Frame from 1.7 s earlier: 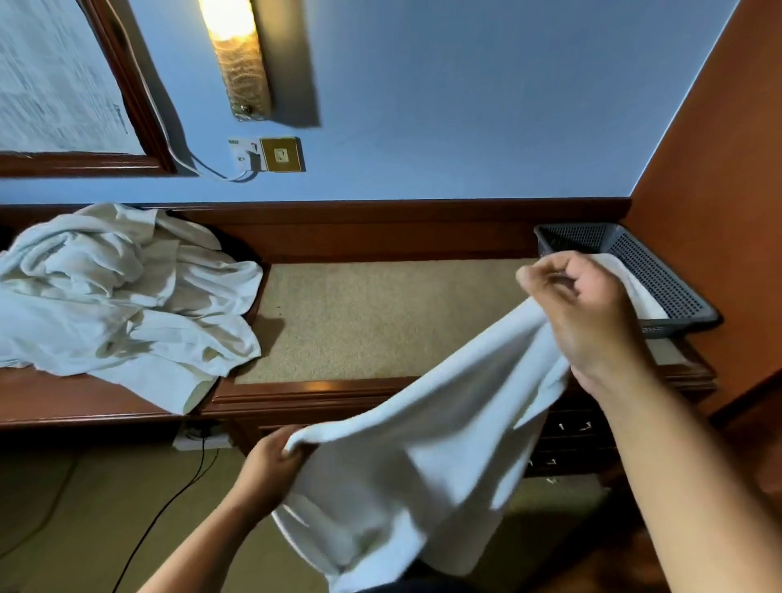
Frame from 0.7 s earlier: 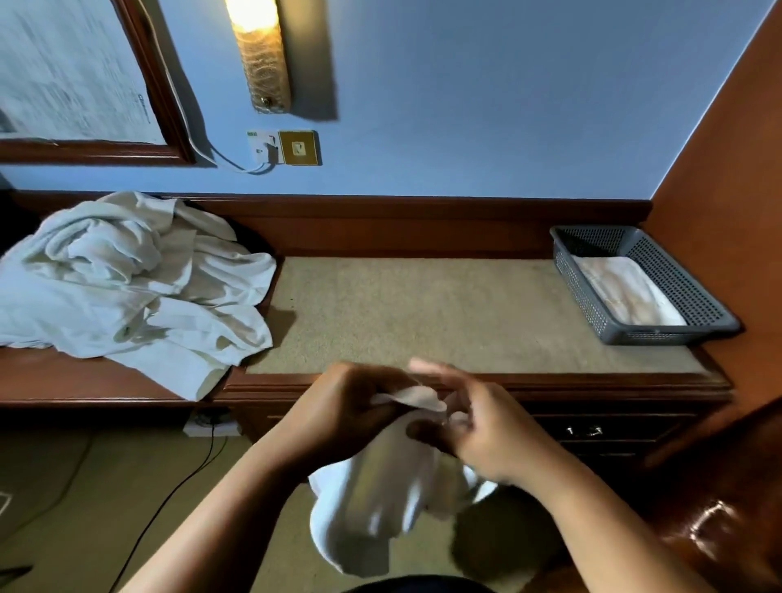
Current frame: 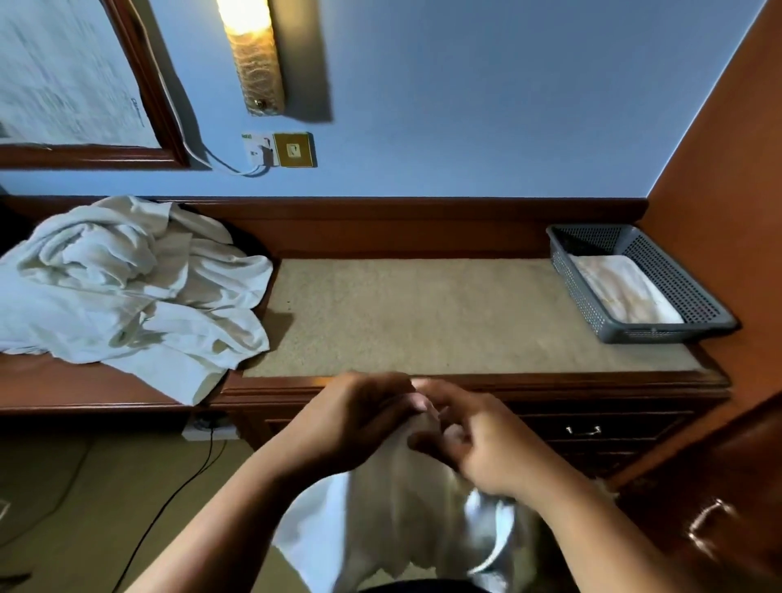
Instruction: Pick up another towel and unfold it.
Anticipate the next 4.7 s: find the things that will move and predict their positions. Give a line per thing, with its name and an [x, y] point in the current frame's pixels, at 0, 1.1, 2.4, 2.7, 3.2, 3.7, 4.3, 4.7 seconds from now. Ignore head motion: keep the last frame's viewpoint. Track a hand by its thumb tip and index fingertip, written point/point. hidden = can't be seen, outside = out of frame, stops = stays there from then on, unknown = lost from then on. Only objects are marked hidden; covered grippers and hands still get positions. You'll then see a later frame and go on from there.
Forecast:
white hotel towel: [397, 514] [432, 470] [428, 504] [432, 495] [438, 480] [431, 446] [370, 438] [365, 426]
left hand: [426, 398]/[426, 425] [347, 360]/[352, 377] [422, 397]/[430, 381] [442, 381]/[429, 376] [459, 361]/[452, 362] [430, 318]/[425, 338] [275, 255]/[281, 273] [221, 268]/[226, 289]
right hand: [411, 437]/[399, 392] [449, 370]/[450, 377] [439, 384]/[447, 373] [451, 376]/[483, 380] [457, 399]/[451, 405] [447, 390]/[457, 413] [502, 472]/[512, 468] [545, 467]/[558, 470]

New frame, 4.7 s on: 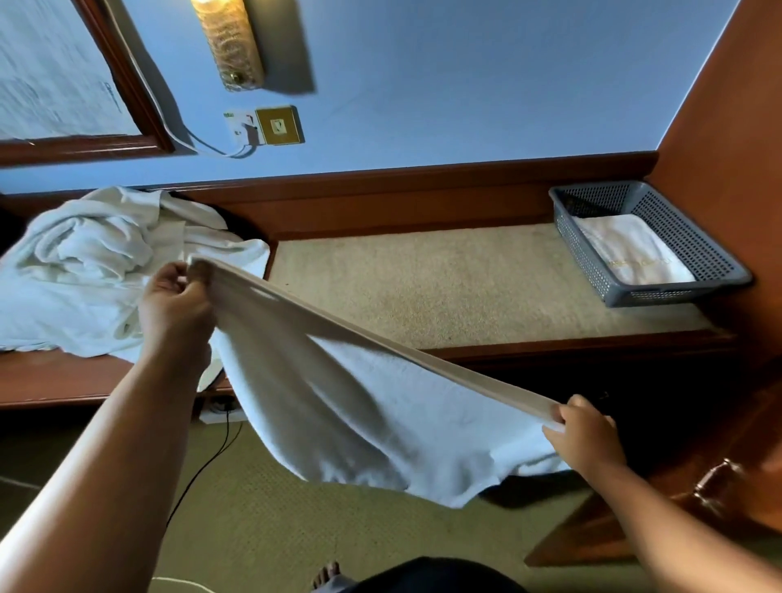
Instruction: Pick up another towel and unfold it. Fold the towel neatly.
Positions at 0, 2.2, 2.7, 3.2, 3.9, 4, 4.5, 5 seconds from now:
white hotel towel: [360, 403] hidden [395, 287] [394, 278] [379, 271] [385, 271] [430, 286] [443, 300]

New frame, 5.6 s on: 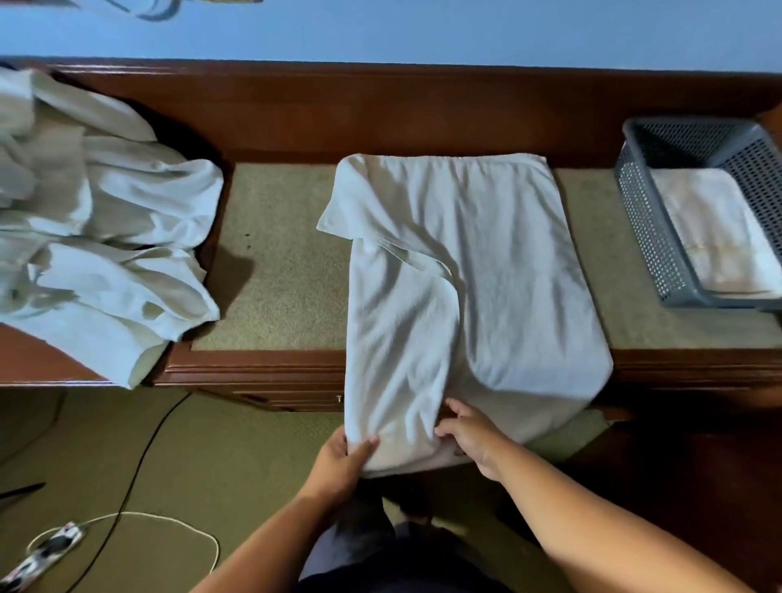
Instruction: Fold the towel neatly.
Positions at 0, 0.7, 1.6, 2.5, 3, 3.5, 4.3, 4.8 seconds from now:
white hotel towel: [464, 306] [473, 318] [471, 318] [472, 322] [468, 319] [468, 287] [456, 257] [454, 238]
left hand: [382, 439]/[373, 430] [363, 456]/[367, 455] [355, 458]/[359, 460] [357, 460]/[359, 462] [354, 465]/[352, 469] [339, 434]/[326, 406] [357, 261]/[353, 254] [369, 180]/[363, 176]
right hand: [438, 432]/[434, 400] [425, 431]/[420, 419] [472, 419]/[474, 420] [461, 445]/[478, 460] [463, 464]/[474, 456] [451, 411]/[454, 398] [428, 243]/[429, 209] [426, 158]/[432, 166]

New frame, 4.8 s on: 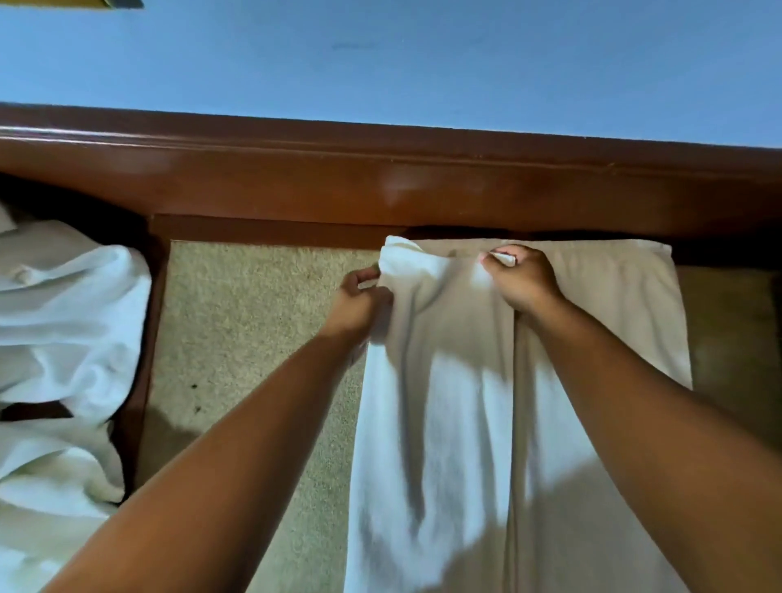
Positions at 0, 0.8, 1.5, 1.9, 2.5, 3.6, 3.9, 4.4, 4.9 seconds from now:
white hotel towel: [519, 422] [520, 421] [521, 458] [536, 487] [543, 502] [526, 519] [512, 553] [472, 529] [463, 521]
left hand: [388, 297]/[378, 276] [368, 228]/[359, 250] [390, 379]/[360, 378] [377, 552]/[363, 543] outside outside outside outside outside
right hand: [480, 253]/[487, 257] [489, 252]/[494, 251] [487, 378]/[503, 373] [501, 592]/outside outside outside outside outside outside

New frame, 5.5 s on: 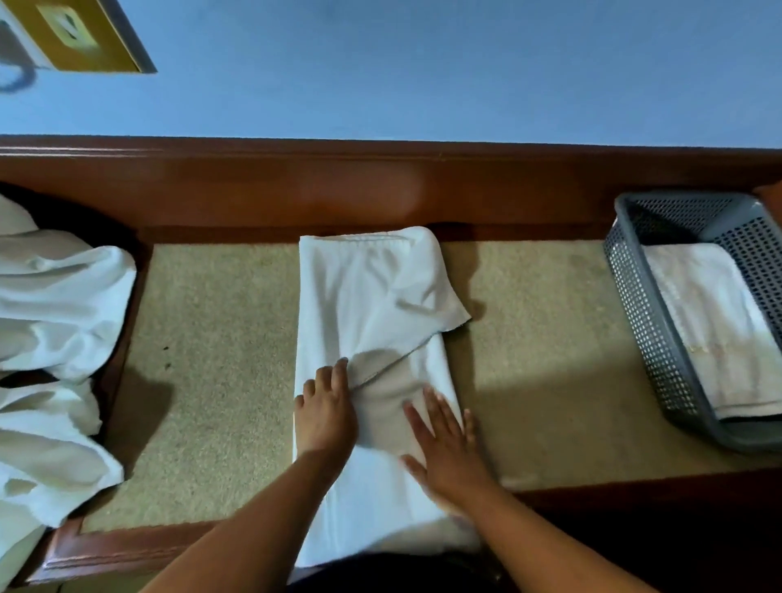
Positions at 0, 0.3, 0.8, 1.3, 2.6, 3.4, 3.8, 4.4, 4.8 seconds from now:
white hotel towel: [379, 391] [378, 361] [375, 343] [379, 383] outside outside [357, 494] [363, 449] [360, 438]
left hand: [336, 403]/[339, 368] [350, 288]/[352, 268] [325, 234]/[326, 253] [342, 374]/[311, 372] outside outside [294, 429]/[318, 447] [327, 392]/[317, 347] [322, 345]/[305, 350]
right hand: [402, 454]/[412, 400] [390, 339]/[402, 302] [390, 252]/[403, 227] [431, 369]/[443, 369] outside outside [426, 415]/[414, 422] [410, 382]/[410, 340] [411, 341]/[407, 336]

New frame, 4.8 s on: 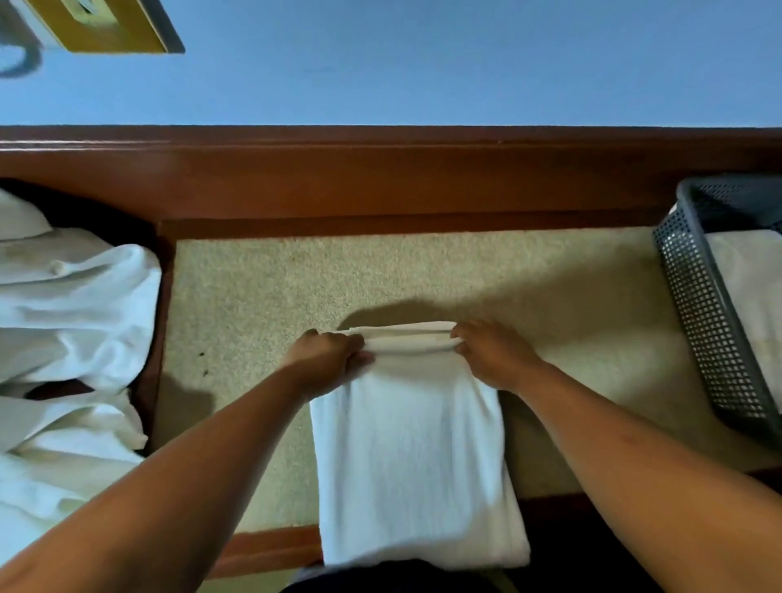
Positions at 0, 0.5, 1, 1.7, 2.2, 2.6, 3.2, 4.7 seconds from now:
white hotel towel: [413, 446] [414, 436] [414, 437] [414, 437] [413, 435] [417, 432] [442, 321] [378, 391]
left hand: [368, 351]/[350, 355] [368, 322]/[348, 319] [370, 329]/[350, 321] [369, 329]/[349, 323] [337, 339]/[315, 353] [353, 338]/[327, 347] [322, 361]/[312, 328] [316, 465]/[290, 469]
right hand: [460, 344]/[453, 337] [460, 315]/[462, 325] [467, 324]/[466, 332] [455, 314]/[459, 319] [457, 341]/[471, 349] [452, 326]/[489, 315] [560, 343]/[588, 300] [438, 453]/[458, 437]

